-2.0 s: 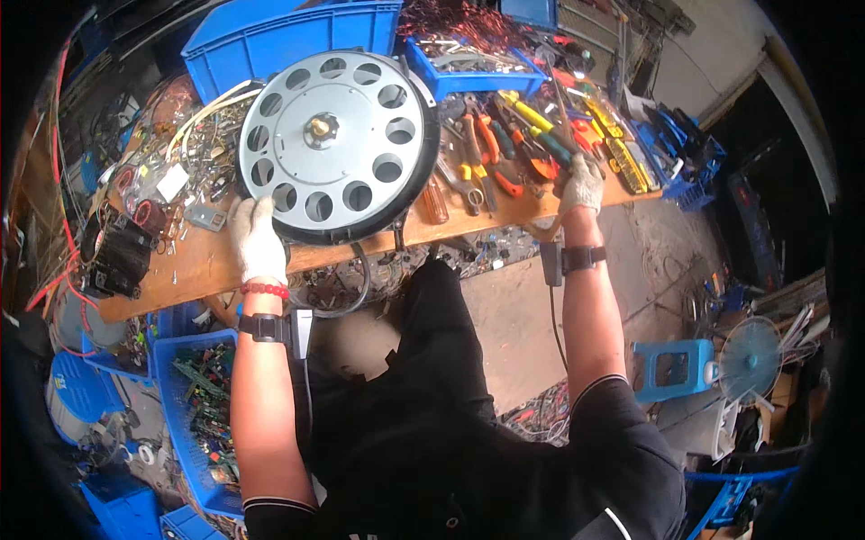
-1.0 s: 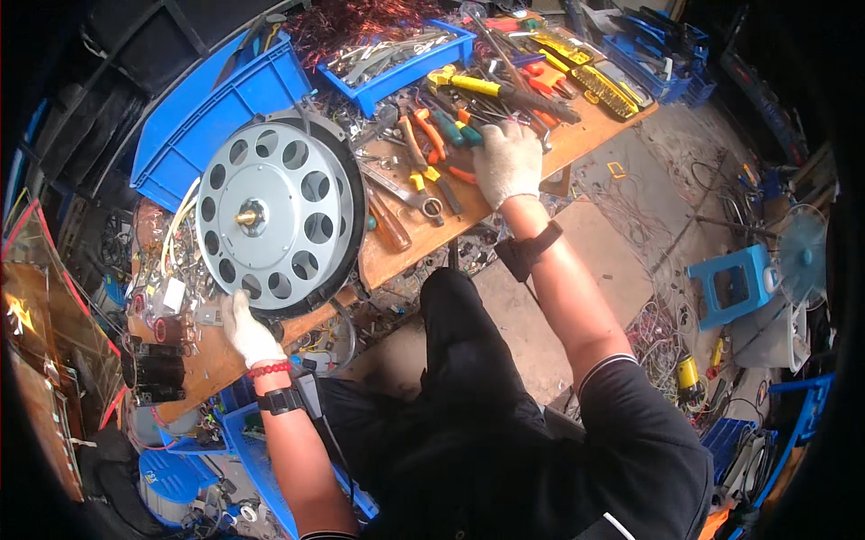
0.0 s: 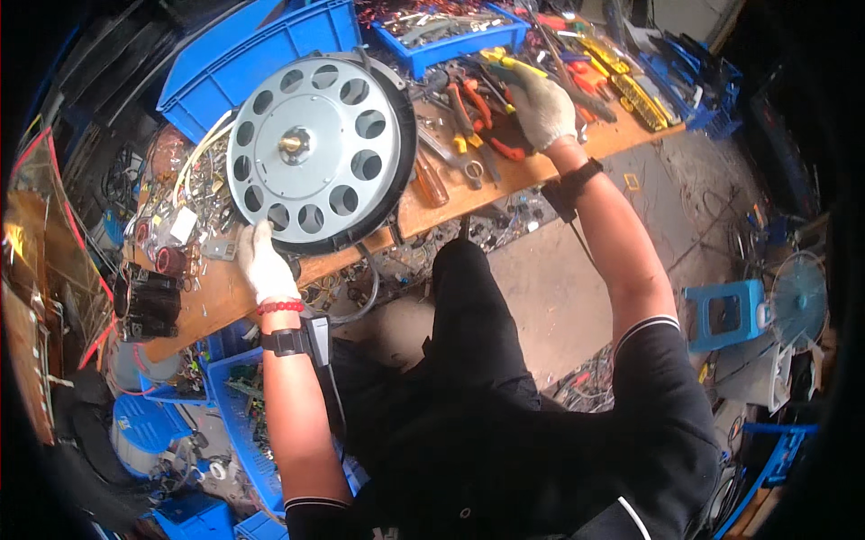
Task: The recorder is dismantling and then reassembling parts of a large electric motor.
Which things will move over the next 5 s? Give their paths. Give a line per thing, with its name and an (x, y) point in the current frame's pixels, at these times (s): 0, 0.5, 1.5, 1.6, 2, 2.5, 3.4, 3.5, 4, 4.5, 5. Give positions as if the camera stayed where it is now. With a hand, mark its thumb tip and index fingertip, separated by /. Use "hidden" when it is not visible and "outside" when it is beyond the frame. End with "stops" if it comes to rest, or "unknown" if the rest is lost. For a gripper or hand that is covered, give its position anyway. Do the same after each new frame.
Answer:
green-handled screwdriver: hidden (409, 173) (501, 119) (536, 91) (420, 85) (430, 99) (532, 125) (506, 133) (451, 142) (447, 151) (447, 151)
left hand: (262, 222)/(271, 221) (247, 228)/(253, 226) (272, 219)/(278, 222) (274, 218)/(279, 221) (274, 212)/(280, 218) (277, 212)/(281, 216) (264, 219)/(273, 222) (258, 223)/(265, 222) (247, 230)/(253, 229) (245, 229)/(247, 222) (245, 234)/(248, 229)
right hand: (512, 86)/(515, 67) (455, 174)/(461, 159) (507, 130)/(511, 120) (542, 109)/(544, 96) (455, 74)/(437, 68) (455, 91)/(436, 79) (544, 138)/(550, 121) (518, 149)/(525, 130) (465, 179)/(465, 155) (460, 192)/(462, 177) (506, 174)/(519, 154)

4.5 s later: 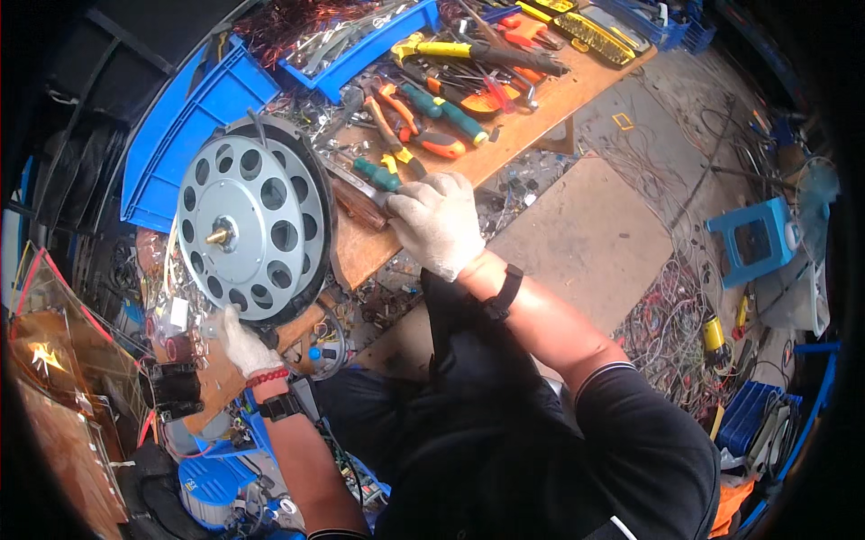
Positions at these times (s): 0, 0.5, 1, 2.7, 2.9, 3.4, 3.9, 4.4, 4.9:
large round motor with perforated silver disc: (250, 225) (250, 225) (250, 225) (250, 225) (250, 225) (250, 225) (250, 225) (235, 251) (232, 251)
red-handled tool: (499, 94) (499, 94) (499, 94) (523, 104) (524, 96) (519, 91) stops
left hand: (228, 306)/(229, 297) (231, 308)/(233, 302) (228, 308)/(230, 301) (232, 307)/(242, 306) (231, 309)/(240, 306) (232, 307)/(239, 304) (228, 307)/(232, 299) (220, 330)/(224, 321) (219, 330)/(223, 321)
right hand: (400, 218)/(396, 203) (450, 179)/(454, 153) (453, 187)/(461, 149) (524, 119)/(531, 100) (529, 109)/(536, 93) (442, 187)/(452, 158) (384, 234)/(390, 203) (377, 234)/(382, 200) (344, 216)/(347, 202)

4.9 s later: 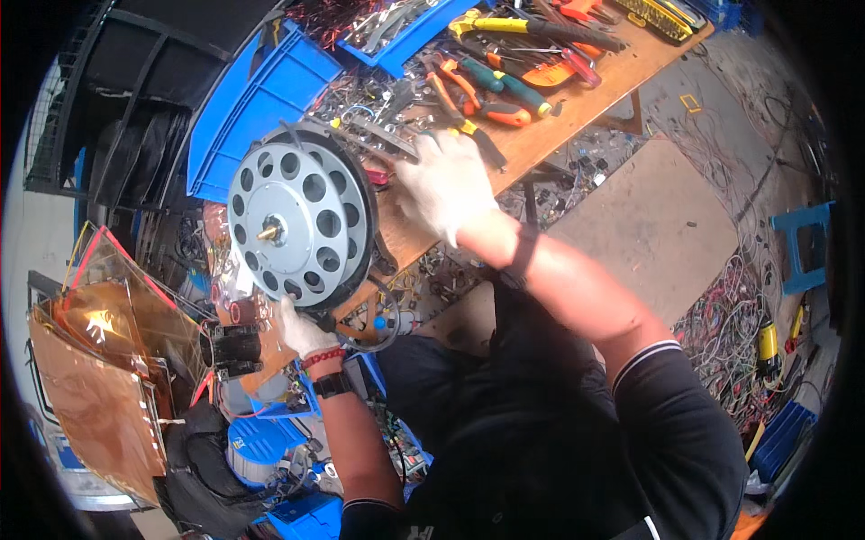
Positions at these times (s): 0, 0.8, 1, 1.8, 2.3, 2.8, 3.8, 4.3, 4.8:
large round motor with perforated silver disc: (299, 223) (292, 230) (287, 232) (308, 293) stops
screwdriver with translucent red handle: (377, 177) (422, 164) (435, 161) (460, 266) (469, 304) hidden hidden hidden hidden
left hand: (283, 297)/(288, 289) (295, 288)/(302, 285) (297, 285)/(303, 280) (288, 279)/(293, 273) (289, 284)/(291, 277) (295, 275)/(295, 271) (320, 357)/(307, 347) (467, 304)/(469, 298) (458, 257)/(467, 259)
right hand: (410, 191)/(413, 178) (405, 172)/(405, 152) (442, 149)/(465, 132) (489, 288)/(496, 272) (545, 217)/(544, 226) (647, 250)/(647, 256) (685, 283)/(682, 292) (666, 146)/(650, 150) (518, 208)/(517, 207)

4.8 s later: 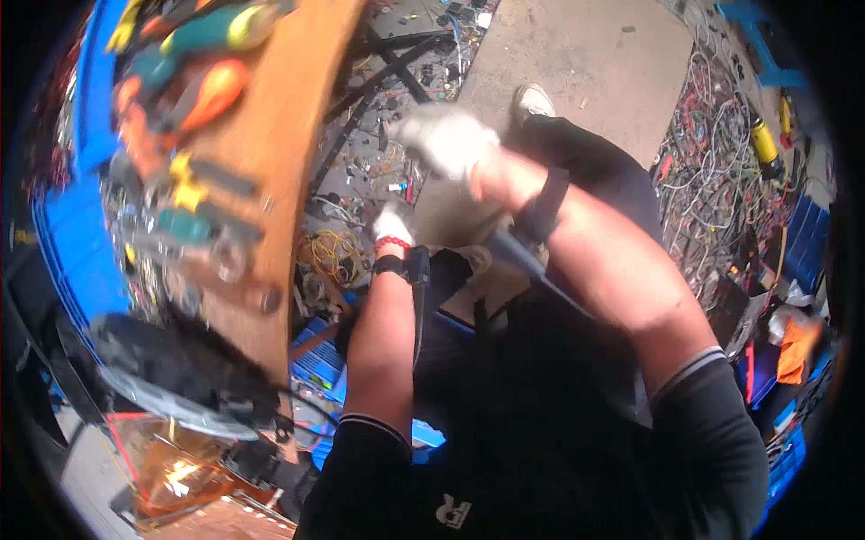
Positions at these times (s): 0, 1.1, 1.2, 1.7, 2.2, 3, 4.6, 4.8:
screwdriver with translucent red handle: hidden hidden hidden (436, 179) (542, 150) (183, 368) (186, 414) (193, 422)
left hand: (390, 195)/(401, 189) (440, 177)/(433, 185) (426, 170)/(416, 176) (446, 172)/(435, 167) (549, 263)/(514, 192) (280, 463)/(239, 454) (228, 369)/(210, 378) (228, 368)/(209, 375)
right hand: (399, 144)/(399, 139) (428, 189)/(432, 199) (418, 197)/(426, 200) (423, 173)/(435, 171) (525, 51)/(517, 43) (176, 450)/(125, 429) (201, 465)/(192, 471) (220, 471)/(201, 477)

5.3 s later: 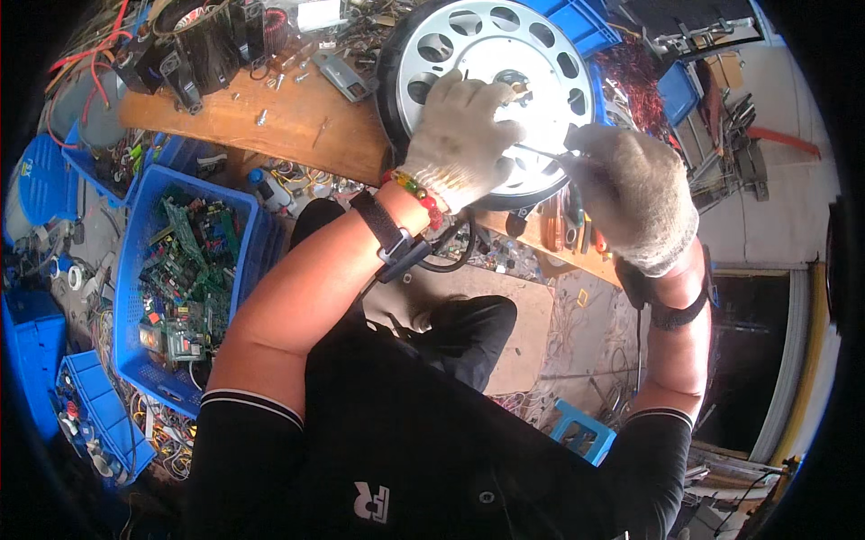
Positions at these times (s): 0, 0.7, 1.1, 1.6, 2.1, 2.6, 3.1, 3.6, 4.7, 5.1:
screwdriver with translucent red handle: (574, 161) (595, 156) (600, 157) (579, 152) (578, 153) (590, 155) (580, 154) (587, 156) (599, 158) (608, 164)
right hand: (580, 166)/(575, 140) (583, 152)/(595, 121) (577, 154)/(589, 124) (585, 154)/(593, 126) (582, 156)/(590, 127) (583, 155)/(586, 125) (586, 156)/(596, 131) (581, 155)/(592, 130) (584, 153)/(600, 122) (592, 157)/(604, 129)

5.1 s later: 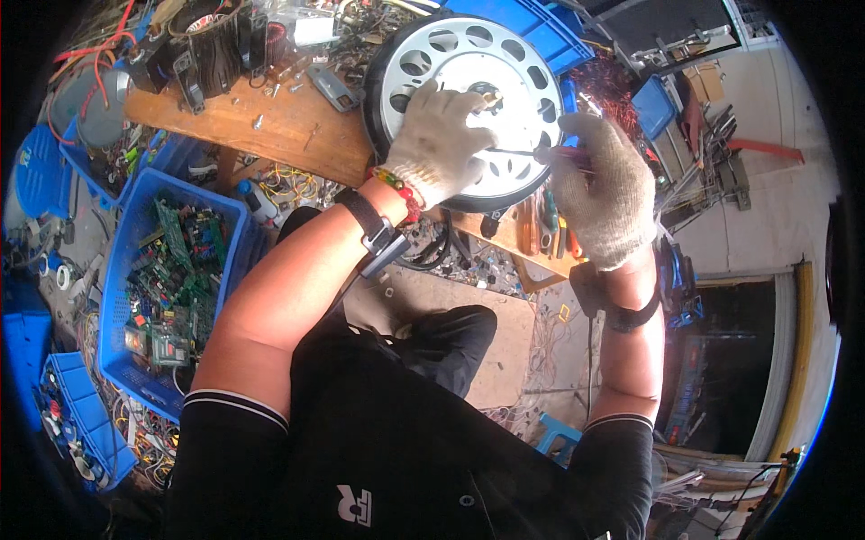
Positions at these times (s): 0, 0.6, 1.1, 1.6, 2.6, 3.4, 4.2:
screwdriver with translucent red handle: (568, 157) (545, 149) (553, 157) (550, 159) (569, 165) (550, 343) (526, 348)
left hand: (476, 160)/(485, 142) (490, 156)/(488, 145) (487, 156)/(483, 147) (487, 153)/(486, 145) (481, 150)/(481, 151) (463, 136)/(465, 135) (458, 140)/(459, 129)
right hand: (552, 151)/(563, 126) (545, 143)/(559, 119) (550, 147)/(566, 121) (542, 150)/(559, 130) (576, 166)/(588, 153) (561, 343)/(562, 338) (538, 350)/(539, 345)

